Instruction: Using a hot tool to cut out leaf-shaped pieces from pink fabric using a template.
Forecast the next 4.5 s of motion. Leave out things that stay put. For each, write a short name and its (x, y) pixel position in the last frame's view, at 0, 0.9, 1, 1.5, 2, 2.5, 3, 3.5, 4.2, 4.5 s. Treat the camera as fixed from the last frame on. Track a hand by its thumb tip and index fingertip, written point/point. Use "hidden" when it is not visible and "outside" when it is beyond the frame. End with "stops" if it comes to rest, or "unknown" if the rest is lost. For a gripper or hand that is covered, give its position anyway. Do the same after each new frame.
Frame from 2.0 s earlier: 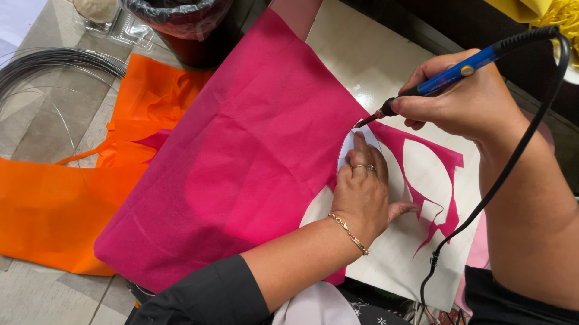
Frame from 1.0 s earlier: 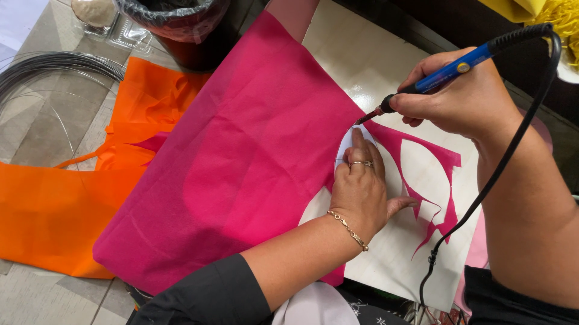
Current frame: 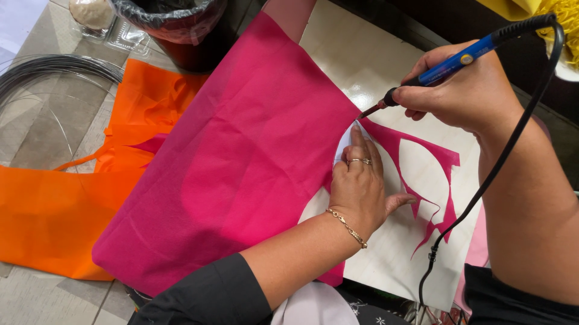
blue soldering iron: (432, 75) (438, 75) (440, 77) (444, 86) (447, 91) (451, 101) (465, 199) (388, 234) (431, 260) (420, 208)
large pink fabric sheet: (237, 163) (237, 163) (237, 163) (237, 163) (237, 163) (237, 163) (236, 169) (221, 164) (237, 175) (235, 171)
white paper leaf template: (346, 150) (346, 150) (346, 150) (346, 150) (346, 150) (346, 150) (364, 172) (364, 193) (379, 241) (376, 229)
left hand: (414, 199)/(366, 135) (411, 196)/(366, 133) (412, 196)/(365, 132) (411, 193)/(363, 132) (410, 192)/(365, 132) (406, 187)/(364, 128) (379, 207)/(356, 171) (316, 192)/(312, 155) (363, 224)/(355, 186) (361, 229)/(350, 200)
right hand: (400, 95)/(403, 95) (402, 92)/(411, 91) (402, 94)/(411, 93) (405, 99)/(414, 101) (410, 104)/(419, 105) (418, 113)/(423, 114) (433, 182)/(435, 173) (362, 242)/(369, 215) (400, 250)/(416, 244) (395, 200)/(409, 188)

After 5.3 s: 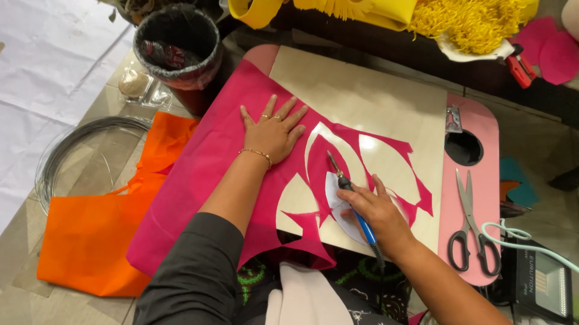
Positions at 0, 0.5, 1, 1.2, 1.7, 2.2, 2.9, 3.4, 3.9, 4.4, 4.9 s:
blue soldering iron: (356, 208) (393, 214) (444, 157) (449, 138) outside outside (521, 137) (387, 269) (479, 285) (477, 262) (484, 235)
large pink fabric sheet: (226, 162) (228, 168) (230, 158) (230, 158) (230, 158) (230, 158) (230, 158) (240, 170) (242, 167) (263, 144) (281, 129)
white paper leaf template: (344, 207) (363, 210) (363, 211) (363, 211) (363, 211) (363, 211) (363, 211) (370, 210) (410, 213) (409, 203) (412, 171)
pink fabric leaf piece: (326, 167) (335, 176) (377, 143) (398, 136) (576, 28) outside (556, 61) stops
left hand: (302, 125)/(306, 110) (323, 159)/(315, 140) (358, 125)/(357, 120) (353, 112)/(355, 105) (287, 169)/(275, 136) (283, 171)/(276, 135) (304, 154)/(292, 126) (271, 204)/(265, 171) (300, 196)/(294, 163) (313, 159)/(312, 131) (319, 171)/(312, 141)
right hand: (341, 211)/(337, 192) (368, 211)/(375, 199) (394, 162)/(435, 132) (409, 134)/(438, 109) outside outside (500, 118)/(511, 107) (370, 266)/(373, 253) (454, 267)/(465, 270) (454, 227)/(468, 248) (462, 205)/(475, 217)

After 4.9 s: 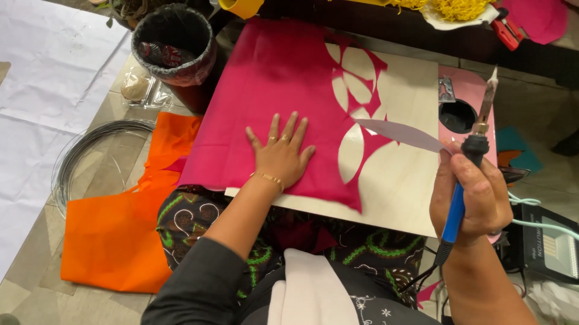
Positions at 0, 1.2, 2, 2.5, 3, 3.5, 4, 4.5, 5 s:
blue soldering iron: (466, 176) (414, 154) (381, 156) (380, 158) stops
white paper leaf template: (401, 134) (325, 145) stops
left hand: (314, 145)/(306, 119) (312, 170)/(317, 151) (323, 169)/(319, 133) (329, 161)/(321, 120) (336, 158)/(326, 117) (334, 159)/(327, 120) (331, 161)/(330, 124) (331, 159)/(330, 123) (329, 156)/(332, 125)
right hand: (445, 152)/(456, 159) (400, 149)/(401, 142) (355, 171)/(369, 145) (354, 172)/(368, 146) (353, 175)/(368, 148) stops

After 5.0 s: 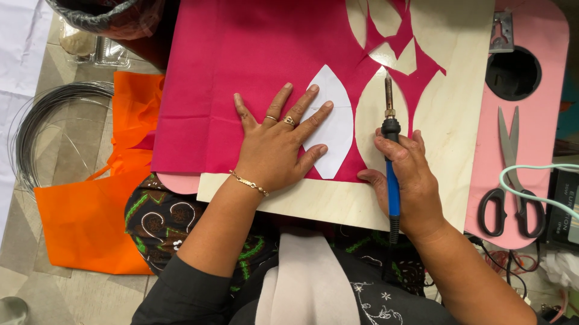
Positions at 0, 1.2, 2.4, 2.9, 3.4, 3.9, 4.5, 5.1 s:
blue soldering iron: (392, 155) (392, 155) (391, 157) (400, 163) (452, 181) (462, 151) (386, 108) (379, 104)
large pink fabric sheet: (258, 77) (258, 77) (258, 77) (258, 77) (259, 92) (256, 93) (247, 80) (243, 79)
white paper leaf template: (328, 121) (329, 122) (326, 124) (326, 124) (326, 143) stops
left hand: (326, 147)/(330, 103) (331, 157)/(331, 104) (338, 156)/(318, 101) (338, 157)/(318, 102) (335, 175)/(318, 118) (338, 177)/(308, 107) (339, 183)/(306, 106) (341, 184)/(306, 105)
right hand: (361, 172)/(376, 145) (361, 173)/(376, 145) (361, 173)/(376, 146) (366, 169)/(385, 152) (435, 187)/(437, 146) (424, 156)/(431, 126) (348, 110)/(357, 95) (340, 106)/(349, 92)

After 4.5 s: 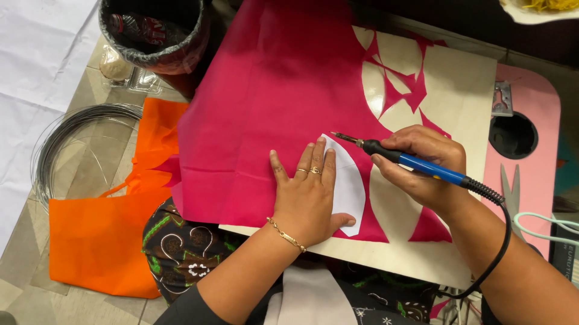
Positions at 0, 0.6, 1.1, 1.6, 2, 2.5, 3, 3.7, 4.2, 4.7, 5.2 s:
blue soldering iron: (409, 161) (402, 156) (401, 156) (400, 156) (402, 158) (398, 154) (403, 157) (409, 160) (412, 164) (414, 167) (418, 171)
right hand: (374, 158)/(383, 147) (367, 155)/(376, 143) (366, 157)/(373, 142) (366, 157)/(373, 144) (368, 159)/(375, 147) (365, 155)/(369, 141) (370, 157)/(377, 146) (375, 160)/(382, 150) (380, 165)/(387, 153) (380, 169)/(389, 156) (384, 171)/(392, 160)

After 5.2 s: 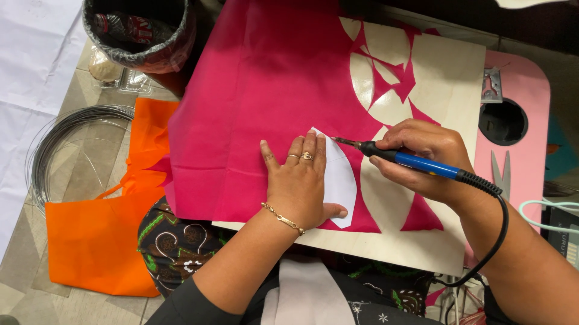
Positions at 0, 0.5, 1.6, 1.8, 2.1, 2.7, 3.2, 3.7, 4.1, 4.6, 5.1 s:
blue soldering iron: (404, 159) (411, 165) (414, 163) (404, 159) (392, 154) (386, 150) (390, 151) (398, 156) (390, 149) (392, 150) (401, 155)
right hand: (371, 160)/(379, 149) (376, 166)/(383, 153) (375, 160)/(387, 149) (371, 152)/(375, 144) (361, 149)/(363, 141) (355, 146)/(357, 138) (359, 149)/(359, 140) (367, 153)/(369, 144) (358, 146)/(360, 139) (362, 148)/(362, 139) (372, 151)/(372, 144)

